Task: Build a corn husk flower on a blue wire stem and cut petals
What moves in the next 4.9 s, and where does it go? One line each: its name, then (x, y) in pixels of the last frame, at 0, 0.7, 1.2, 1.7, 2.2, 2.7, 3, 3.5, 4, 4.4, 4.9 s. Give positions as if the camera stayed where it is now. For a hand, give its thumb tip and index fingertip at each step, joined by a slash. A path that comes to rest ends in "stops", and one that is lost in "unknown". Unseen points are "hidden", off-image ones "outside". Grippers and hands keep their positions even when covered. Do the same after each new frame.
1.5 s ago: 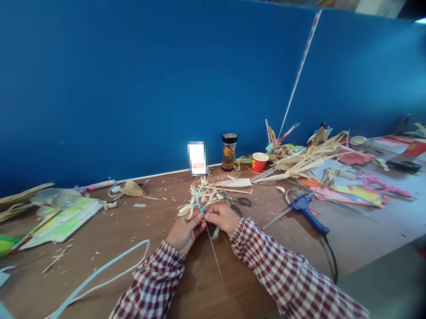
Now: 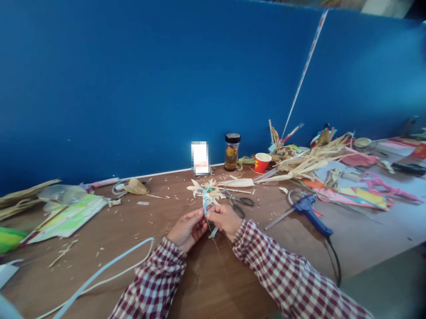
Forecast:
light blue wrapping strip: (213, 231) (212, 234) (211, 221) (211, 222) (216, 230) (216, 232) (214, 231) (214, 232) (209, 224) (205, 218) (213, 228)
left hand: (206, 211)/(207, 209) (208, 213)/(207, 215) (206, 213)/(205, 211) (208, 213)/(207, 214) (207, 217)/(204, 218) (207, 213)/(205, 216) (207, 212)/(209, 209) (208, 214)/(211, 212) (204, 212)/(204, 211) (204, 214)/(203, 212) (207, 216)/(206, 216)

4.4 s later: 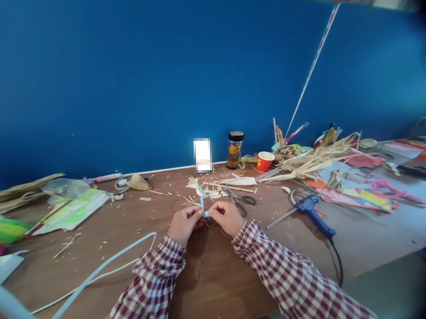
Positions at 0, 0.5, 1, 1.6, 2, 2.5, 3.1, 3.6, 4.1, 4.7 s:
light blue wrapping strip: (208, 215) (216, 225) (217, 230) (216, 228) (215, 230) (215, 232) (215, 216) (214, 227) (211, 227) (215, 229)

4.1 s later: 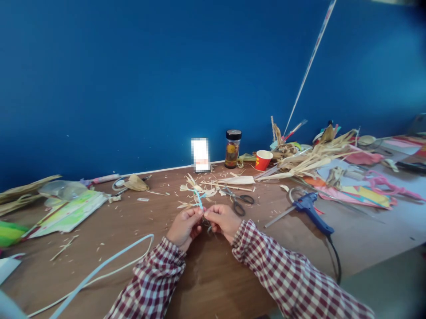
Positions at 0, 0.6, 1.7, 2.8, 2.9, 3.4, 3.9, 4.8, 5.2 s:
light blue wrapping strip: (209, 227) (212, 229) (214, 231) hidden hidden (214, 234) (205, 216) stops
right hand: (203, 212)/(207, 216) (203, 215)/(208, 219) (203, 218)/(208, 220) (208, 222)/(209, 226) (208, 221)/(210, 224) (204, 219)/(209, 221) (205, 217)/(208, 217) stops

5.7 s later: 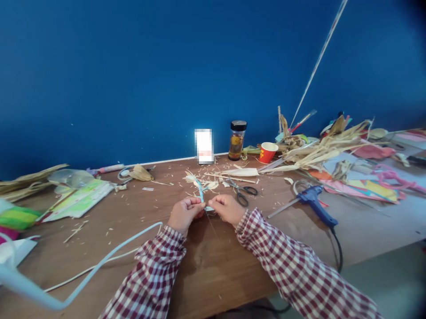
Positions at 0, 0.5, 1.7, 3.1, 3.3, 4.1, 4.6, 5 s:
corn husk flower on blue wire stem: (201, 193) (201, 194) (200, 203) (196, 216) (202, 208) stops
light blue wrapping strip: (209, 208) (207, 207) (214, 217) (215, 219) (216, 225) (216, 217) stops
left hand: (207, 204)/(202, 202) (208, 205)/(203, 203) (209, 216)/(202, 213) (202, 246)/(211, 231) (202, 247)/(211, 234) stops
right hand: (209, 202)/(211, 211) (209, 207)/(210, 211) (209, 223)/(209, 224) (221, 218)/(218, 215) (224, 224)/(223, 225) (277, 225)/(278, 229) (324, 208)/(326, 202) (322, 212)/(327, 210)

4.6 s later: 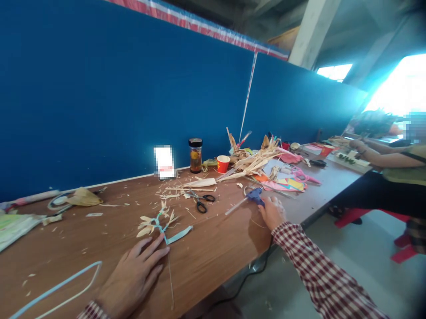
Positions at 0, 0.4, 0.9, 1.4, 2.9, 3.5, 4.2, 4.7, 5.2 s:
blue hot glue gun: (257, 197) (256, 197) (258, 181) (242, 191) (182, 218) (184, 219) stops
left hand: (160, 264)/(170, 249) (160, 265)/(170, 250) (161, 253)/(170, 238) (161, 251)/(169, 237) (165, 256)/(169, 238) stops
right hand: (261, 203)/(262, 199) (261, 207)/(264, 205) (262, 189)/(263, 187) (246, 198)/(243, 200) (188, 219)/(189, 235) (190, 221)/(198, 237) (189, 220)/(198, 236) stops

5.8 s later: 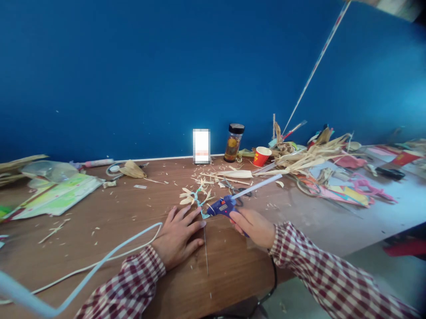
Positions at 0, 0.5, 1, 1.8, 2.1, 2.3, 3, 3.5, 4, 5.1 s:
blue hot glue gun: (224, 207) (224, 209) (229, 208) (224, 210) (224, 211) (224, 211) (226, 212) (304, 190) (306, 195) (312, 198)
right hand: (232, 211)/(234, 226) (232, 213)/(235, 229) (235, 212)/(238, 228) (230, 214)/(234, 230) (231, 215)/(235, 232) (231, 216)/(237, 233) (234, 216)/(240, 236) (311, 203)/(312, 189) (314, 207)/(314, 192) (212, 209)/(214, 208)

